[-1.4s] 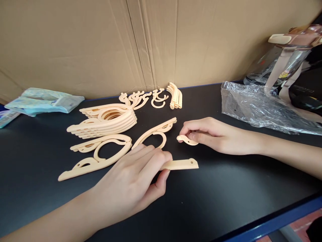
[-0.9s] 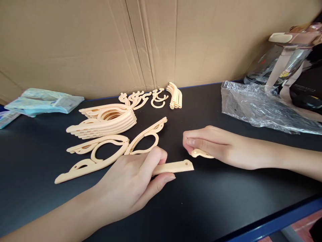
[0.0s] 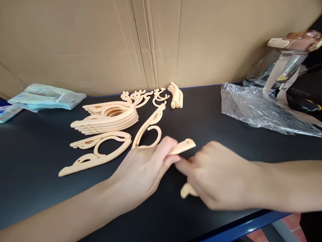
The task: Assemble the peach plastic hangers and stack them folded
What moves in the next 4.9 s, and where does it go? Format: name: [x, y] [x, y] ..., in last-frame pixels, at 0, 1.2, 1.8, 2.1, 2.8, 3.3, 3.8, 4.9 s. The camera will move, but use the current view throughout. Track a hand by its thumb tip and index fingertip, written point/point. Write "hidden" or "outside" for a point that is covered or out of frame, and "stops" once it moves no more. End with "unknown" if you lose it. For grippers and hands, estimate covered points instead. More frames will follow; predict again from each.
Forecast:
peach folding hanger: [144, 136] [142, 145] [143, 146] [143, 148] [160, 138] [175, 153] [180, 152] [179, 155]
short curved peach hanger piece: [189, 190] [203, 158] [202, 162] [200, 163] [178, 145] hidden hidden hidden
left hand: [173, 156]/[173, 163] [177, 167]/[175, 171] [180, 170]/[178, 171] [178, 170]/[178, 171] [168, 155]/[177, 153] [146, 147]/[168, 137] [157, 148]/[168, 140] [173, 165]/[172, 138]
right hand: [193, 173]/[194, 174] [197, 146]/[203, 158] [198, 152]/[205, 160] [191, 146]/[193, 153] [180, 181]/[182, 160] [196, 137]/[184, 147] [191, 128]/[183, 135] [186, 176]/[172, 143]

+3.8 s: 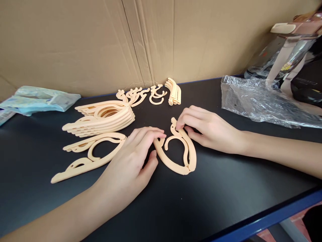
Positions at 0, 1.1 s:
left hand: [153, 148]/[165, 139] [171, 166]/[169, 138]
right hand: [189, 125]/[181, 133] [184, 177]/[169, 143]

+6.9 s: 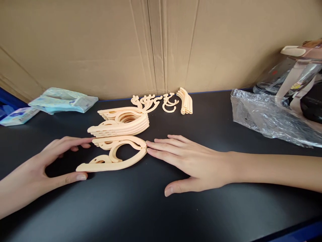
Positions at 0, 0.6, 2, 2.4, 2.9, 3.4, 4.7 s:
peach hanger arm: [151, 105] [151, 105] [151, 105] [151, 105] [151, 109] [153, 111] [178, 150]
left hand: [87, 170]/[90, 144] [89, 167]/[88, 145] [162, 186]/[164, 180] [182, 178]/[189, 172] [183, 176]/[189, 172] [182, 175]/[188, 172] [182, 172]/[190, 173]
right hand: [162, 198]/[146, 149] [162, 198]/[144, 154] [165, 127]/[162, 119] [153, 96]/[150, 100] [148, 101]/[153, 105] [155, 105]/[159, 109] [171, 112]/[174, 110]

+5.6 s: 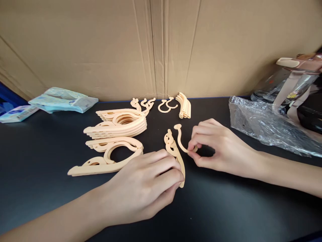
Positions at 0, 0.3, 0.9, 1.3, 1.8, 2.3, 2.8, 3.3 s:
right hand: [190, 149]/[194, 154] [192, 154]/[196, 160] [194, 106]/[184, 102] [190, 104]/[182, 105] [190, 103]/[189, 105] [194, 106]/[188, 107] [195, 107]/[190, 109] [199, 108]/[191, 113]

